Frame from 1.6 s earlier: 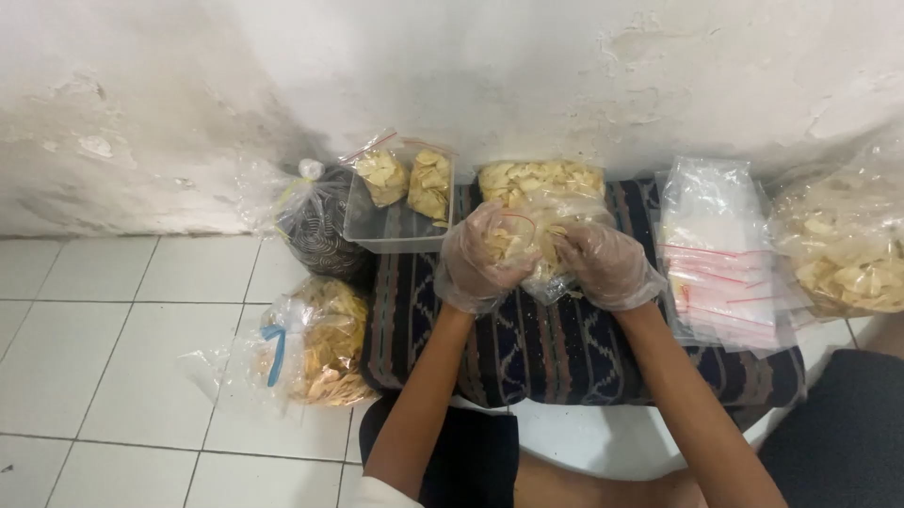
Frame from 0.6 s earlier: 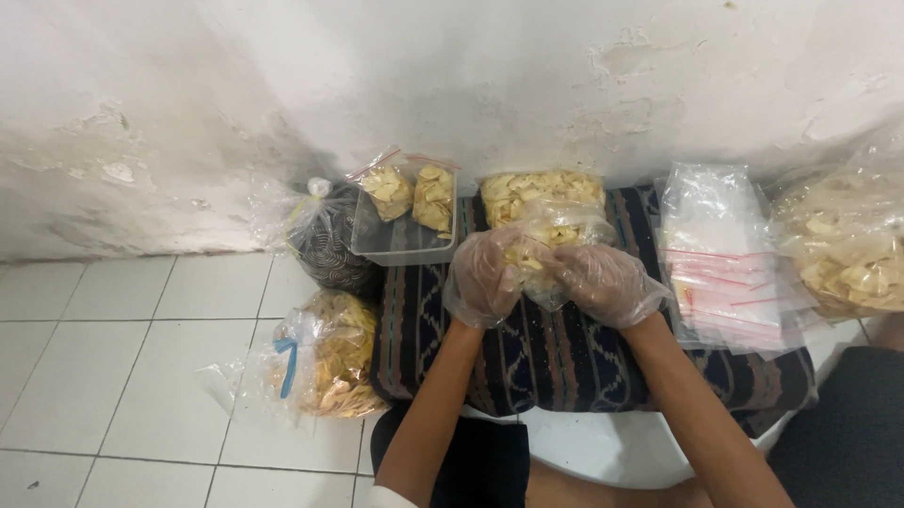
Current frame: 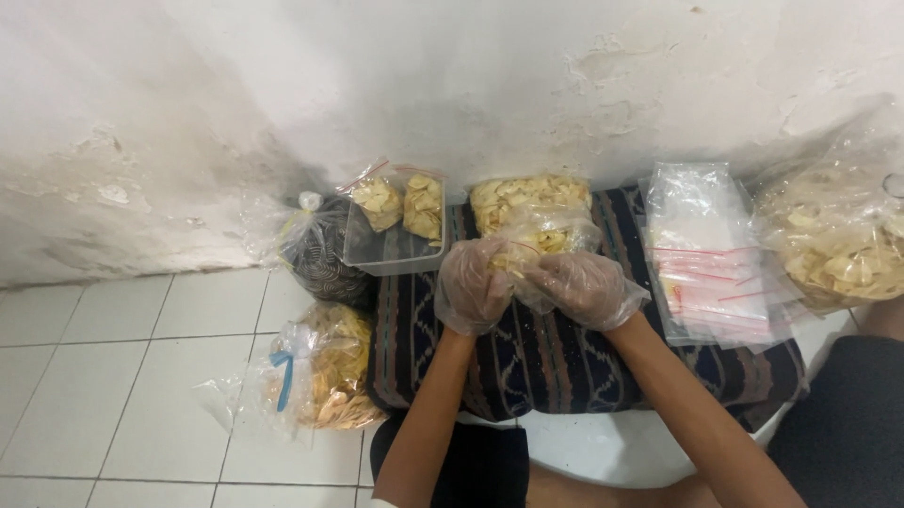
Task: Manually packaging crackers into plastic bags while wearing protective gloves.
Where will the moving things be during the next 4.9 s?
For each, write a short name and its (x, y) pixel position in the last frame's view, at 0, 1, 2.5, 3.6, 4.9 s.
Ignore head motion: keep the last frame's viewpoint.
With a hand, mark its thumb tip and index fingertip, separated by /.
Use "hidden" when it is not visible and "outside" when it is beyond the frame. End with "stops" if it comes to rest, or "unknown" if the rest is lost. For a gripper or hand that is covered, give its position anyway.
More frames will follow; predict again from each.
small zip bag filled with crackers: (514, 268) (513, 275) (503, 265) (526, 279) (537, 273)
left hand: (506, 263)/(507, 261) (498, 275)/(507, 254) (509, 248)/(473, 243) (551, 311)/(522, 236) (556, 285)/(523, 263)
right hand: (531, 277)/(528, 268) (531, 277)/(526, 271) (526, 278)/(525, 268) (539, 258)/(557, 269) (576, 238)/(579, 230)

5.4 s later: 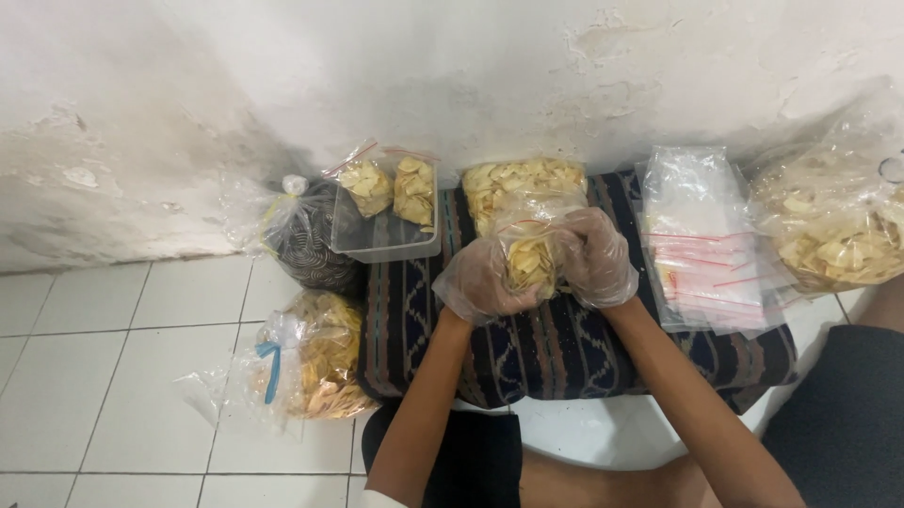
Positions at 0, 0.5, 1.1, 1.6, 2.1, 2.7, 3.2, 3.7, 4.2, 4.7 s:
small zip bag filled with crackers: (530, 260) (530, 250) (530, 254) (525, 272) (523, 270) (522, 271) (528, 267) (529, 268) (511, 248) (508, 255)
left hand: (556, 268)/(526, 255) (550, 262)/(520, 242) (555, 281)/(516, 261) (508, 237)/(510, 236) (505, 253)/(506, 235) (502, 252)/(500, 241) (550, 276)/(530, 226) (549, 287)/(532, 234) (507, 250)/(487, 214) (509, 236)/(507, 235)
right hand: (558, 231)/(563, 230) (562, 217)/(575, 222) (548, 220)/(567, 234) (539, 232)/(555, 243) (539, 230)/(554, 238) (531, 242)/(549, 246) (541, 233)/(555, 230) (547, 232)/(545, 237) (559, 238)/(566, 230) (552, 233)/(553, 223)

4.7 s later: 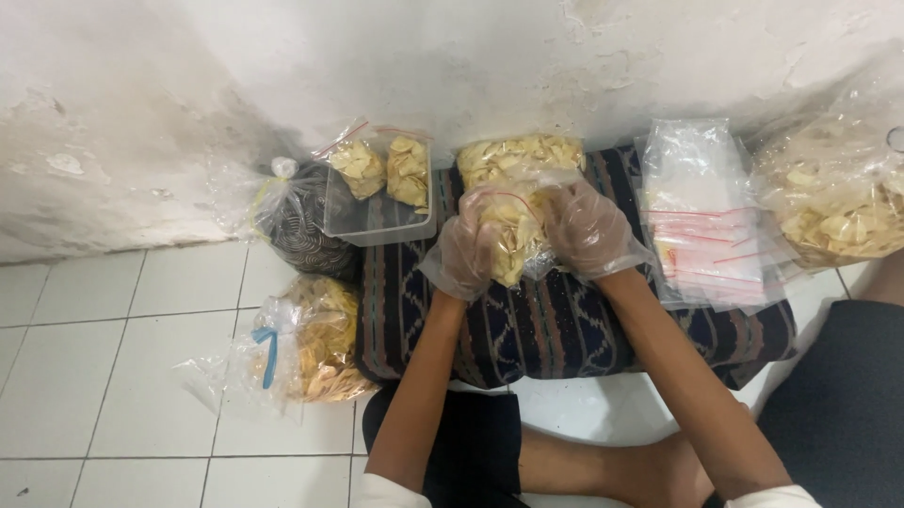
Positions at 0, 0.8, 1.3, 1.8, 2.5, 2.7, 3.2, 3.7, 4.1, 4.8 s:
small zip bag filled with crackers: (506, 236) (513, 237) (512, 248) (529, 225) (532, 237) (524, 245) (521, 250) (518, 255) (521, 257) (524, 260)
left hand: (506, 216)/(504, 215) (538, 245)/(507, 198) (515, 230)/(514, 211) (539, 255)/(506, 206) (529, 240)/(500, 215) (505, 226)/(493, 222) (490, 224)/(487, 220) (507, 223)/(488, 211) (503, 221)/(490, 212) (502, 228)/(502, 224)
right hand: (550, 213)/(552, 203) (549, 221)/(549, 216) (531, 242)/(525, 232) (554, 206)/(577, 178) (558, 197)/(567, 201) (548, 205)/(557, 210) (538, 215)/(562, 213) (528, 226)/(543, 224) stops

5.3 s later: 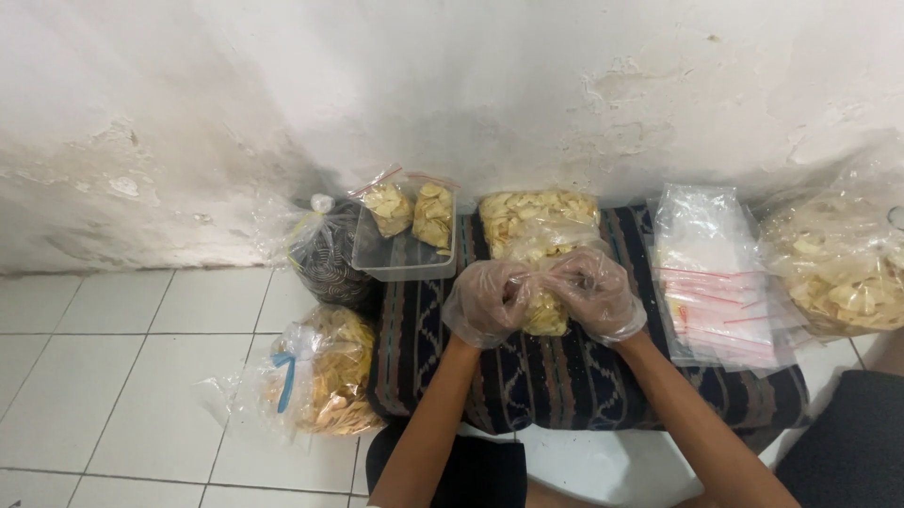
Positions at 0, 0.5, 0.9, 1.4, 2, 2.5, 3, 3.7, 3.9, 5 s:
small zip bag filled with crackers: (544, 303) (514, 273) (418, 222) (395, 214) (384, 231) stops
pack of clear zip bags with red strips: (710, 278) (710, 278) (710, 278) (710, 278) (710, 278) (693, 256) (728, 270) (709, 269) (708, 272) (718, 276)
left hand: (523, 265)/(515, 264) (471, 266)/(467, 257) (394, 209)/(389, 203) (412, 241)/(397, 236) (519, 254)/(513, 240) (669, 294)/(653, 292) (700, 291)/(688, 288) (670, 298)/(663, 285) (676, 294)/(668, 281) (710, 290)/(677, 292)
right hand: (546, 276)/(559, 276) (512, 278)/(520, 247) (404, 225)/(419, 195) (395, 221)/(410, 205) (561, 255)/(557, 244) (666, 315)/(681, 293) (692, 316)/(695, 303) (710, 300)/(728, 266) (723, 297)/(735, 280) (721, 300)/(726, 296)

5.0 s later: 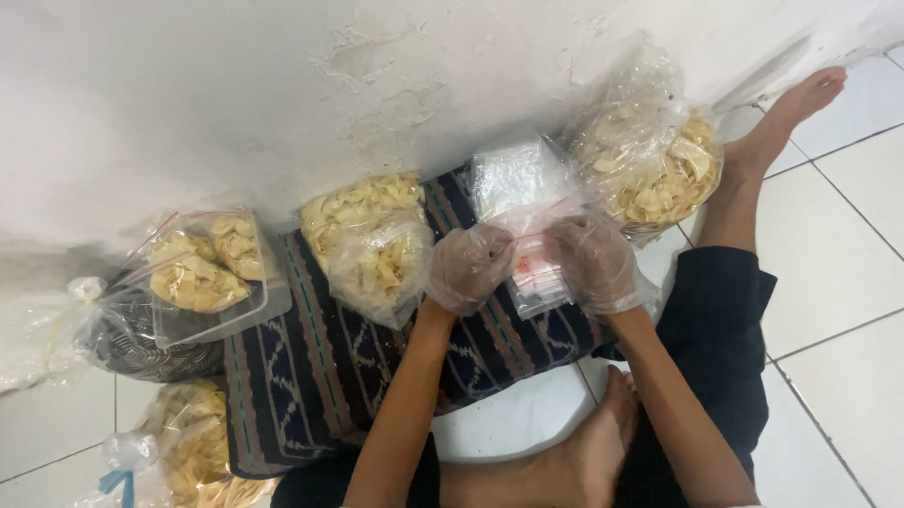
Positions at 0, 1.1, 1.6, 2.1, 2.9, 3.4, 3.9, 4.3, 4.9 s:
empty clear zip bag: hidden hidden hidden (524, 200) (409, 281) (371, 305) (379, 295) (379, 286) (382, 282)
pack of clear zip bags with red strips: (528, 223) (530, 222) (532, 222) (522, 231) (532, 241) stops
left hand: (532, 236)/(506, 246) (511, 224)/(502, 241) (513, 229)/(508, 233) (532, 248)/(533, 255) (322, 307)/(288, 274) (361, 345)/(353, 340) (357, 338)/(367, 337) (337, 343)/(354, 335) (357, 318)/(354, 317)
right hand: (546, 240)/(549, 234) (541, 245)/(540, 237) (522, 259)/(526, 235) (528, 268)/(521, 238) (451, 297)/(438, 263) (405, 304)/(395, 262) (402, 307)/(388, 276) (404, 296)/(397, 269) (409, 292)/(416, 284)

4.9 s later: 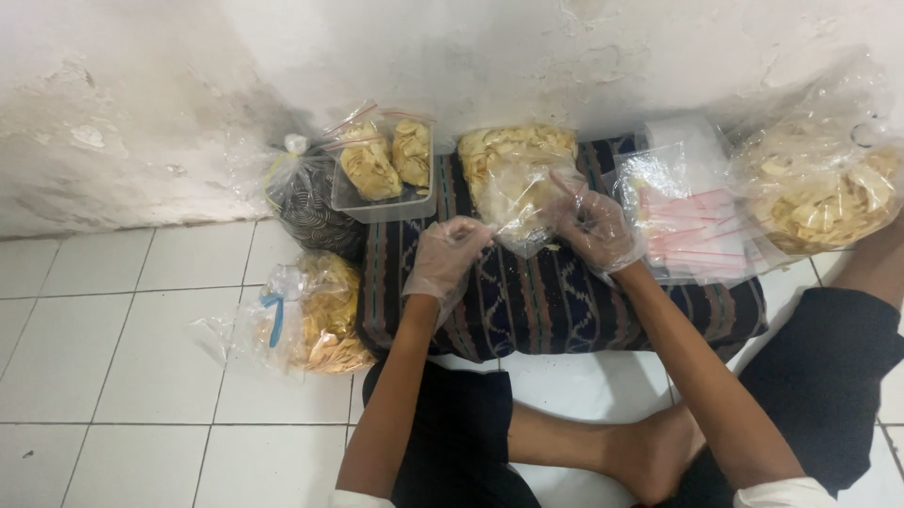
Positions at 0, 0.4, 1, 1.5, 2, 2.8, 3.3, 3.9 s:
left hand: (500, 229)/(492, 231) (478, 211)/(478, 214) (511, 250)/(501, 237) (536, 243)/(521, 200) (558, 242)/(550, 220) (532, 211)/(517, 182) (531, 210)/(507, 181) (528, 217)/(512, 171)
right hand: (552, 221)/(560, 216) (546, 209)/(563, 212) (543, 222)/(547, 199) (564, 201)/(571, 193) (553, 235)/(559, 230) (564, 200)/(567, 194) (548, 203)/(556, 196) (548, 199)/(545, 188)

